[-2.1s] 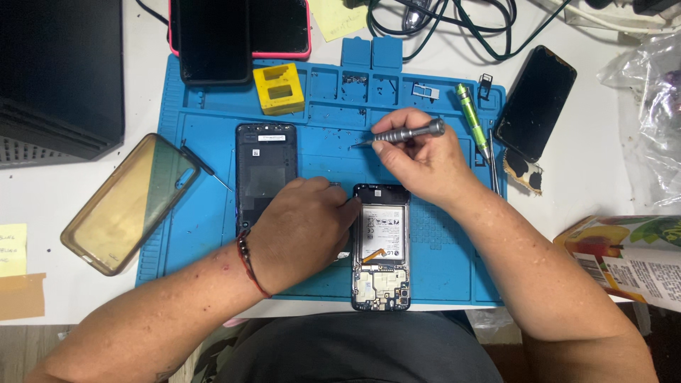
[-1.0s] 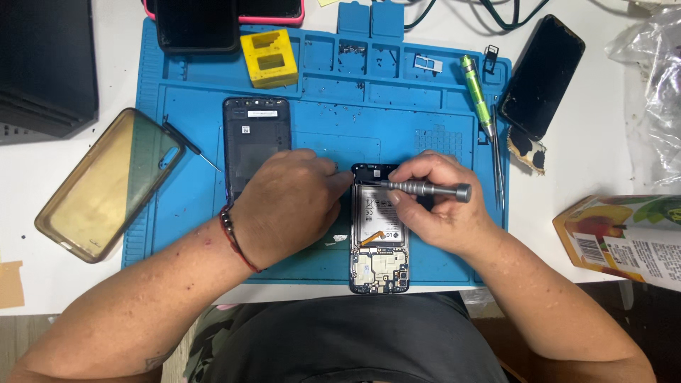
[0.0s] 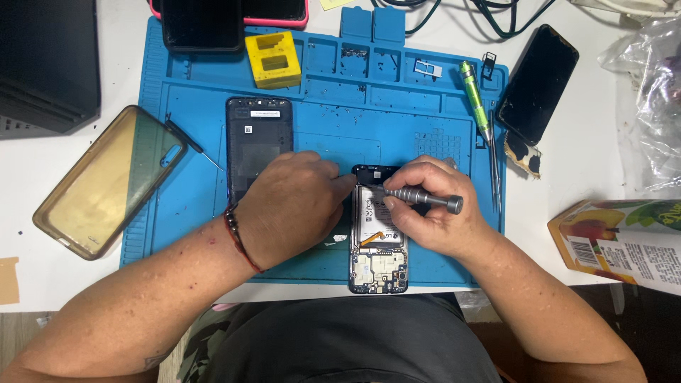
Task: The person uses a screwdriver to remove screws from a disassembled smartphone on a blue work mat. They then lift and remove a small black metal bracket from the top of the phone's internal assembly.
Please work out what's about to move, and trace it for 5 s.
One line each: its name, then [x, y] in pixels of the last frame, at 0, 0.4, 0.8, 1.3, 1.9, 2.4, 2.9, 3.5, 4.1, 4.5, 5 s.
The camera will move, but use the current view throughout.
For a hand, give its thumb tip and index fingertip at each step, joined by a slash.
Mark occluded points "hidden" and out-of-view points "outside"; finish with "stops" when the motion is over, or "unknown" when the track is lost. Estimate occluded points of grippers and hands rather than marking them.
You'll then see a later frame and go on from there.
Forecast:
silver precision screwdriver: [415, 196] [415, 195] [412, 193] [394, 176] [376, 179] [377, 158] [436, 128] [387, 133] [391, 132] [434, 159] [425, 167]
left hand: [340, 201]/[346, 187] [341, 203]/[348, 186] [342, 203]/[350, 186] [342, 196]/[347, 185] [363, 193]/[360, 187] [369, 180]/[366, 173] [346, 195]/[356, 194] [347, 212]/[344, 209] [344, 217]/[341, 211] [345, 203]/[343, 197] [344, 207]/[350, 192]
right hand: [386, 196]/[388, 184] [386, 196]/[389, 185] [382, 194]/[385, 183] [361, 175]/[384, 177] [362, 198]/[364, 174] [352, 178]/[382, 166] [402, 122]/[404, 119] [365, 134]/[366, 119] [371, 135]/[370, 119] [420, 164]/[411, 155] [414, 171]/[413, 160]

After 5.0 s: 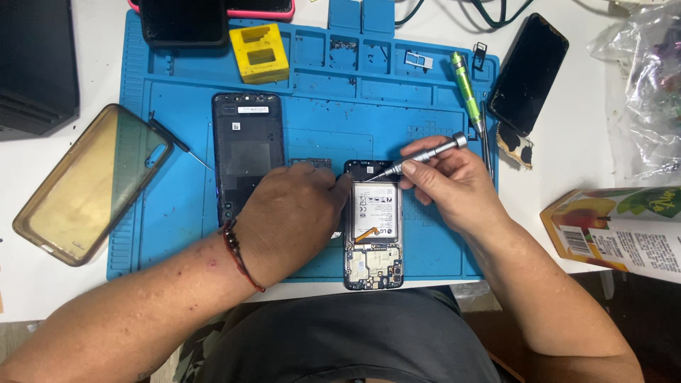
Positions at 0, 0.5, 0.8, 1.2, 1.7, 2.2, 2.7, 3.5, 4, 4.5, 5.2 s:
silver precision screwdriver: [417, 160] [414, 156] [415, 155] [415, 157] [415, 159] [417, 159] [413, 162] [422, 162] [416, 182] [416, 176] [412, 175]
left hand: [337, 203]/[342, 188] [339, 202]/[344, 186] [339, 200]/[344, 187] [344, 198]/[350, 184] [343, 199]/[353, 188] [343, 199]/[354, 185] [342, 198]/[356, 183] [357, 189]/[366, 178] [357, 190]/[360, 182] [357, 187]/[360, 176] [339, 190]/[348, 179]
right hand: [406, 165]/[405, 153] [403, 161]/[402, 152] [402, 161]/[402, 151] [401, 161]/[402, 151] [401, 165]/[403, 152] [402, 166]/[404, 152] [395, 170]/[399, 153] [406, 171]/[408, 154] [393, 189]/[401, 164] [397, 181]/[401, 163] [396, 177]/[398, 163]

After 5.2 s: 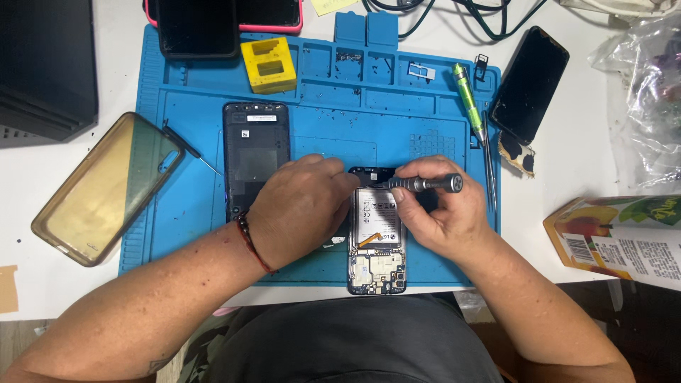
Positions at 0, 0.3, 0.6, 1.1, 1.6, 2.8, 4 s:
silver precision screwdriver: [415, 183] [410, 193] [407, 197] [393, 185] [394, 172] [393, 117] [408, 110]
left hand: [344, 197]/[353, 186] [345, 197]/[355, 187] [345, 196]/[355, 187] [386, 201]/[391, 180] [394, 182]/[412, 176] [345, 219]/[355, 200] [340, 222]/[354, 199]
right hand: [399, 185]/[402, 172] [393, 193]/[397, 179] [387, 199]/[391, 183] [363, 194]/[393, 181] [372, 192]/[383, 176] [369, 119]/[373, 108] [391, 106]/[389, 104]

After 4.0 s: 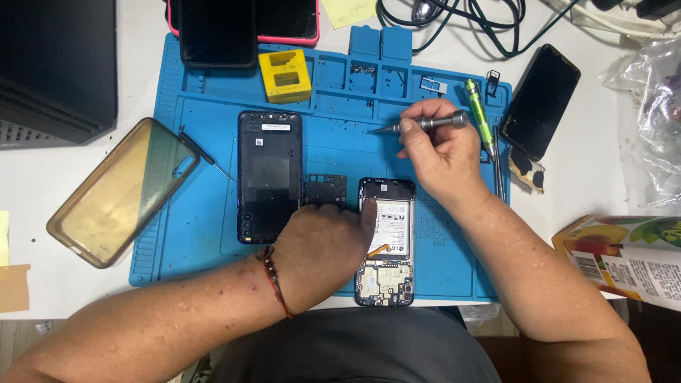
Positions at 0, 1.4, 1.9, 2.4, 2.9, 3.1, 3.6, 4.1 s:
silver precision screwdriver: [422, 124] [455, 142] [456, 211] [451, 209] [449, 210] [448, 210] [435, 192] [432, 184]
left hand: [351, 232]/[365, 210] [357, 227]/[366, 215] [357, 227]/[375, 200] [356, 224]/[374, 202] [358, 223]/[374, 202] [358, 223]/[375, 202] [383, 222]/[390, 211] [397, 202]/[411, 190]
right hand: [406, 120]/[403, 118] [432, 142]/[431, 134] [427, 207]/[434, 199] [425, 205]/[431, 199] [418, 205]/[426, 199] [417, 205]/[424, 199] [400, 189]/[420, 192] [399, 200]/[431, 196]

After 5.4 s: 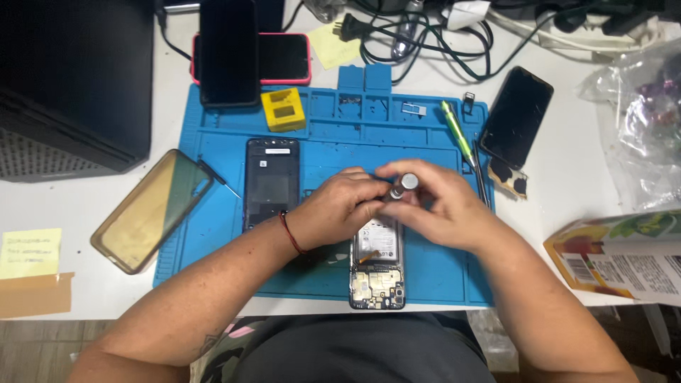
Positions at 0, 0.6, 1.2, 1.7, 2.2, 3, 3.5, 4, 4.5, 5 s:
silver precision screwdriver: [402, 187] [451, 146] [395, 194] [402, 195] [422, 173] [416, 187] [407, 183] [409, 189] [416, 173] [451, 163]
opened smartphone with exposed battery: [378, 249] [378, 249] [378, 249] [386, 264] [397, 242] [370, 228] [379, 236] stops
small black bracket plate: [312, 196] [312, 196] [312, 196] [312, 196] [312, 196] [312, 196] [312, 196] [324, 212] [332, 201] [369, 181]
left hand: [388, 209]/[398, 199] [381, 225]/[382, 207] [377, 231]/[374, 220] [396, 321]/[411, 284] [392, 248]/[399, 195] [351, 171]/[350, 156] [311, 135]/[306, 120] [319, 239]/[322, 191] [327, 202]/[327, 191] [348, 187]/[343, 175]
right hand: [382, 210]/[389, 187] [430, 147]/[416, 172] [385, 195]/[391, 199] [386, 199]/[401, 208] [410, 188]/[404, 189] [398, 209]/[387, 176] [382, 204]/[378, 174] [389, 206]/[385, 177] [407, 176]/[409, 149] [387, 197]/[386, 162]

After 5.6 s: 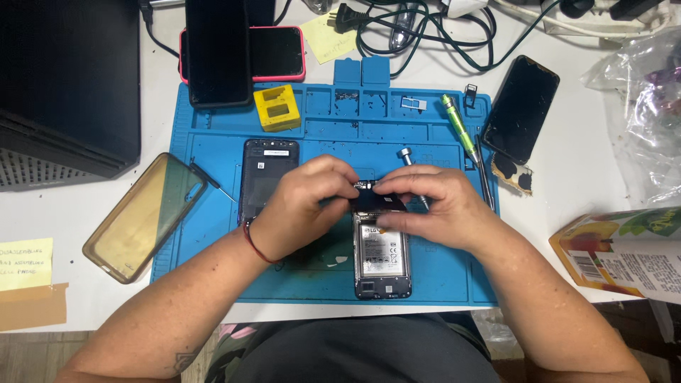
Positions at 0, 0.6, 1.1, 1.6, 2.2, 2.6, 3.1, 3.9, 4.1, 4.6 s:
left hand: [353, 197]/[355, 198] [342, 187]/[354, 191] [347, 212]/[361, 198] [352, 221]/[367, 190] [353, 223]/[363, 208] [354, 219]/[363, 212] [356, 219]/[359, 187] [359, 225]/[363, 182] [363, 218]/[368, 181] [378, 218]/[385, 212]
right hand: [377, 222]/[375, 188] [386, 217]/[386, 193] [383, 219]/[382, 198] [387, 219]/[383, 196] [387, 217]/[388, 206] [389, 218]/[389, 209] [394, 219]/[391, 181] [401, 224]/[394, 184] [396, 206]/[389, 182] [394, 207]/[388, 198]

